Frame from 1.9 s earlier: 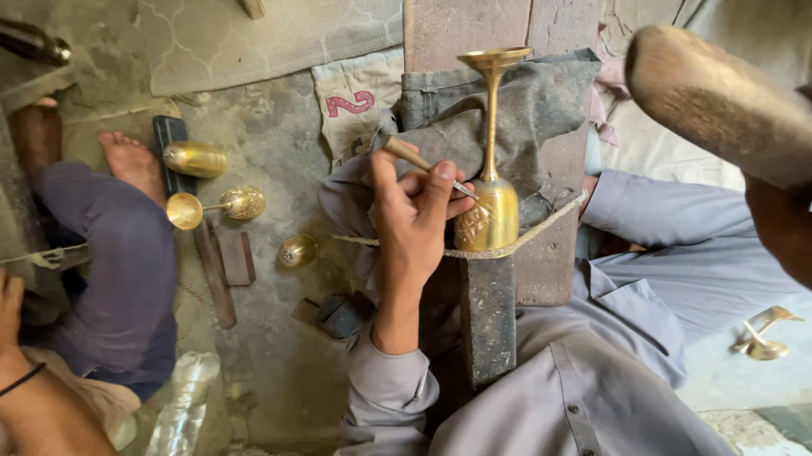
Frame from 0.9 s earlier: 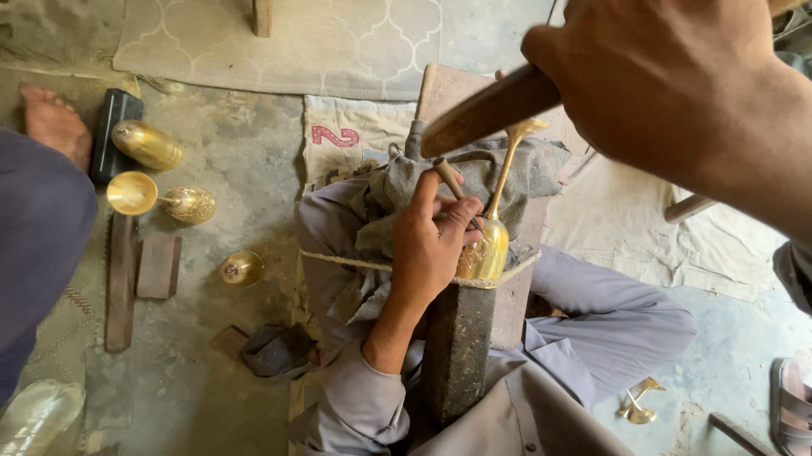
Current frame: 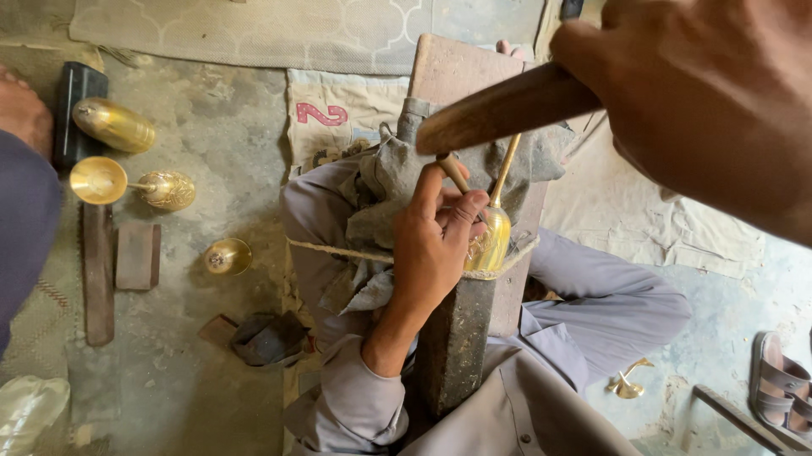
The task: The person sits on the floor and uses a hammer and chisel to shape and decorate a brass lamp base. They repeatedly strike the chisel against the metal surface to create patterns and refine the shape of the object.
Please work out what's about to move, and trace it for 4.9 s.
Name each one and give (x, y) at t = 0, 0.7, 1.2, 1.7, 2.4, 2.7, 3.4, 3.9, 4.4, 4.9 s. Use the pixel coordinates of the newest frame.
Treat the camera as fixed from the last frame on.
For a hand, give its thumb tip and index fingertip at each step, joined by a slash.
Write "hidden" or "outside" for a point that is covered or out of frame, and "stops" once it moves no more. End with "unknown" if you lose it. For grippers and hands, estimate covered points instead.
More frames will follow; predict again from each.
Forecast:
wooden mallet stick: (558, 91) (589, 97) (603, 98) (613, 106) (626, 119) (638, 113) (642, 135) (651, 155) (640, 169) (670, 163)
small metal chisel: (461, 184) (470, 184) (474, 184) (478, 186) (492, 195) (488, 191) (492, 192) (497, 195) (503, 198) (508, 201)
left hand: (481, 191)/(464, 185) (497, 195)/(472, 192) (502, 196)/(477, 197) (507, 198)/(482, 206) (516, 202)/(497, 202) (517, 204)/(493, 203) (519, 200)/(491, 198) (521, 203)/(495, 204) (525, 207)/(505, 193) (524, 212)/(503, 203)
right hand: (602, 51)/(579, 43) (644, 76)/(605, 52) (653, 80)/(613, 60) (668, 97)/(629, 69) (679, 104)/(647, 69) (686, 126)/(666, 60) (706, 143)/(668, 105) (707, 168)/(672, 123) (703, 184)/(676, 130) (724, 197)/(692, 131)

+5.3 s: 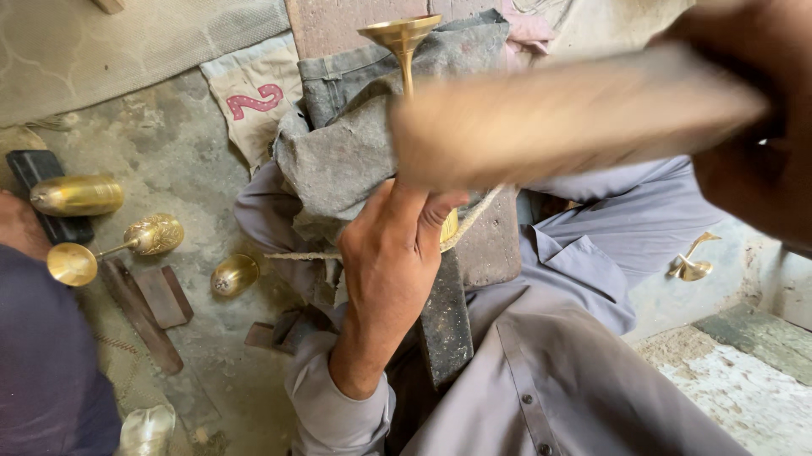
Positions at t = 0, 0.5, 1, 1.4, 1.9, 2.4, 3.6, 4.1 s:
wooden mallet stick: (628, 108) (699, 68) (702, 150) (670, 177) (657, 192) (630, 127) (554, 117) (531, 183)
small metal chisel: (444, 178) (463, 171) (300, 287) (338, 271) (441, 179) (487, 182) (431, 212) hidden
left hand: (454, 195)/(436, 172) (463, 193)/(454, 156) (316, 280)/(301, 271) (352, 272)/(337, 260) (469, 201)/(440, 155) (476, 202)/(482, 158) (460, 216)/(426, 202) (442, 233)/(415, 235)
right hand: (740, 106)/(661, 44) (691, 144)/(687, 85) (660, 185)/(686, 183) (646, 184)/(638, 193) (623, 206)/(634, 207) (605, 182)/(627, 133) (610, 143)/(615, 86) (612, 171)/(604, 119)

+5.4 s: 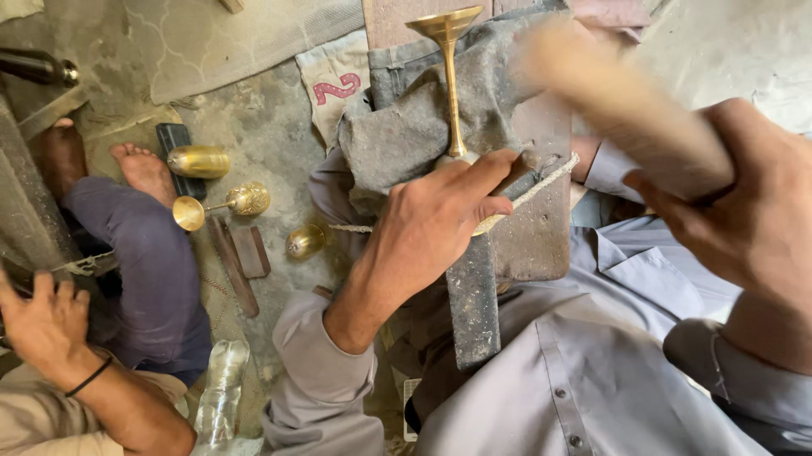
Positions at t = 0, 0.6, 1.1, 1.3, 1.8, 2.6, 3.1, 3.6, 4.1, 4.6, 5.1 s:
wooden mallet stick: (660, 133) (656, 213) (622, 220) (685, 171) (776, 77) (568, 222) (776, 53) (791, 73) (728, 70) (760, 63) (546, 223)
small metal chisel: (510, 177) (547, 203) (504, 203) (442, 173) (485, 163) (486, 161) (487, 161) (489, 179) (473, 161) (482, 158) (463, 199)
left hand: (509, 204)/(512, 153) (500, 201)/(553, 179) (501, 215)/(514, 188) (476, 186)/(450, 152) (503, 182)/(488, 135) (477, 212)/(458, 197) (502, 184)/(483, 148) (503, 191)/(482, 156) (498, 177)/(474, 141) (501, 184)/(478, 141) (474, 211)/(453, 196)
right hand: (636, 187)/(668, 157) (616, 235)/(642, 227) (612, 256)/(649, 229) (641, 235)/(693, 195) (676, 166)/(751, 83) (681, 194)/(600, 115) (749, 98)/(709, 7) (769, 124)/(757, 55) (756, 118)/(744, 43) (733, 104)/(685, 27) (670, 179)/(592, 132)

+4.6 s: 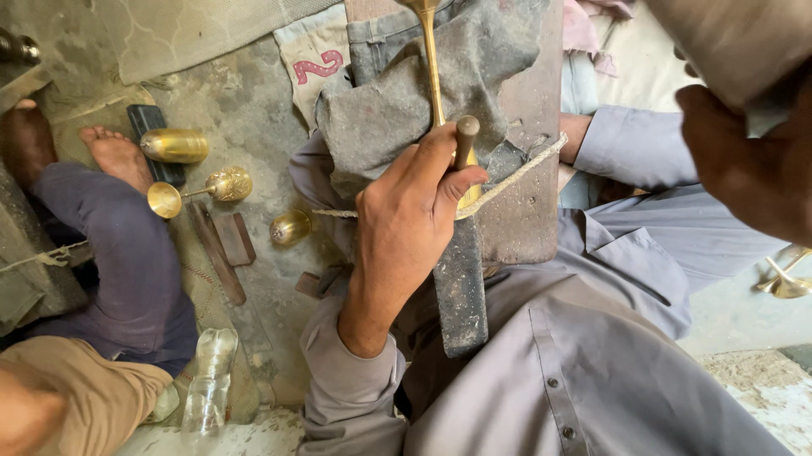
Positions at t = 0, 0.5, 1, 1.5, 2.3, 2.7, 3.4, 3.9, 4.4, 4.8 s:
wooden mallet stick: (749, 44) (527, 217) (555, 299) (595, 292) (654, 183) (641, 143) (632, 191) (626, 203) (691, 180) (679, 168)
small metal chisel: (463, 147) (444, 190) (427, 230) (434, 226) hidden hidden (569, 162) (561, 163) (571, 180) (552, 159)
left hand: (483, 174)/(459, 129) (457, 202)/(436, 187) (474, 196)/(445, 193) (473, 200)/(450, 195) (468, 201)/(454, 185) (485, 196)/(471, 169) (544, 164)/(550, 154) (549, 189)/(565, 140) (545, 181)/(559, 163) (524, 178)/(539, 153)
right hand: (721, 88)/(672, 5) (654, 168)/(573, 120) (650, 249)/(548, 220) (685, 210)/(576, 197) (712, 175)/(726, 75) (698, 120)/(703, 65) (628, 212)/(651, 190) (606, 238)/(634, 220) (624, 216)/(650, 205) (626, 212)/(652, 195)

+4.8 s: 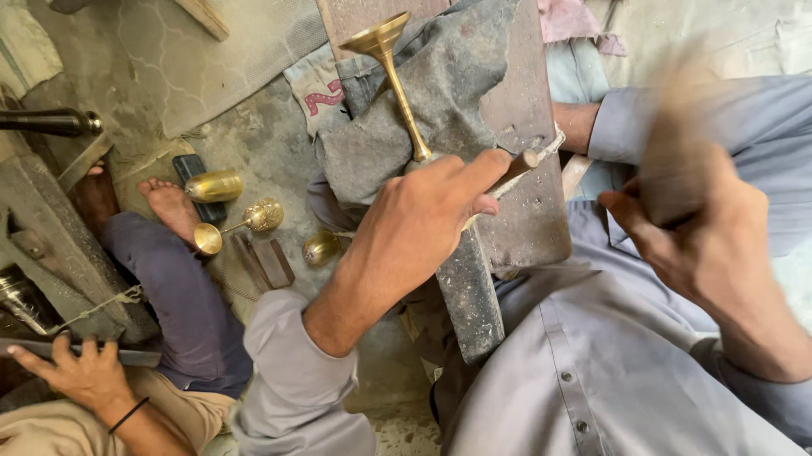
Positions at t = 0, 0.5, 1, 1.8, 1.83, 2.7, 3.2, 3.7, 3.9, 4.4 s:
wooden mallet stick: (675, 152) (702, 123) (508, 133) (546, 121) (528, 113) (625, 200) (681, 86) (550, 151) (549, 155) (561, 147)
small metal chisel: (511, 174) (435, 196) (435, 207) (434, 223) (435, 223) (492, 196) (439, 214) hidden hidden hidden
left hand: (487, 195)/(497, 169) (466, 209)/(437, 181) (466, 208)/(448, 198) (465, 223)/(443, 218) (466, 224)/(445, 218) (486, 214)/(486, 183) (460, 227)/(436, 203) (452, 231)/(430, 214) (459, 228)/(436, 215) (465, 225)/(447, 215)
right hand: (623, 206)/(649, 184) (625, 206)/(666, 149) (614, 175)/(556, 82) (583, 158)/(601, 54) (584, 160)/(580, 71) (646, 222)/(658, 185) (619, 162)/(668, 89) (621, 136)/(582, 80) (631, 128)/(598, 87) (606, 131)/(582, 72)

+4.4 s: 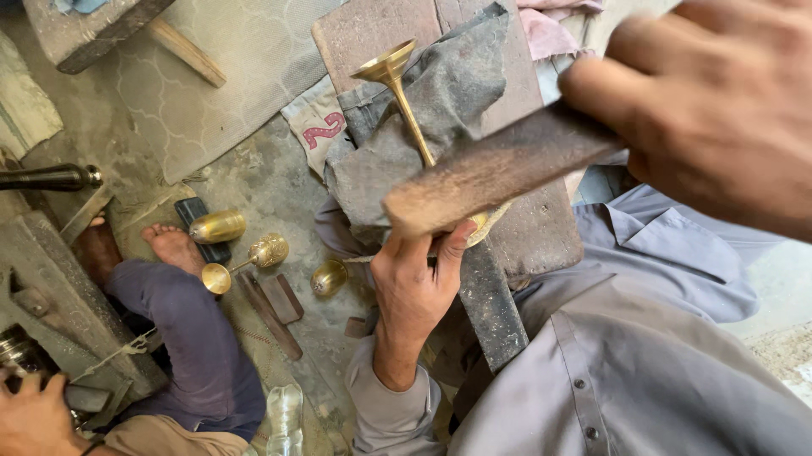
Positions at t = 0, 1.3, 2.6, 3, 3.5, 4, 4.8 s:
wooden mallet stick: (552, 143) (591, 156) (574, 158) (568, 175) (579, 175) (712, 88) (578, 84)
left hand: (469, 227)/(450, 219) (505, 211)/(498, 184) (503, 216)/(494, 196) (500, 217)/(490, 192) (489, 211)/(475, 198) (506, 205)/(493, 181) (501, 213)/(485, 194)
right hand: (591, 124)/(563, 74) (627, 157)/(634, 104) (631, 164)/(620, 116) (608, 170)/(617, 129) (638, 197)/(642, 149) (640, 166)/(660, 117) (615, 165)/(614, 106)

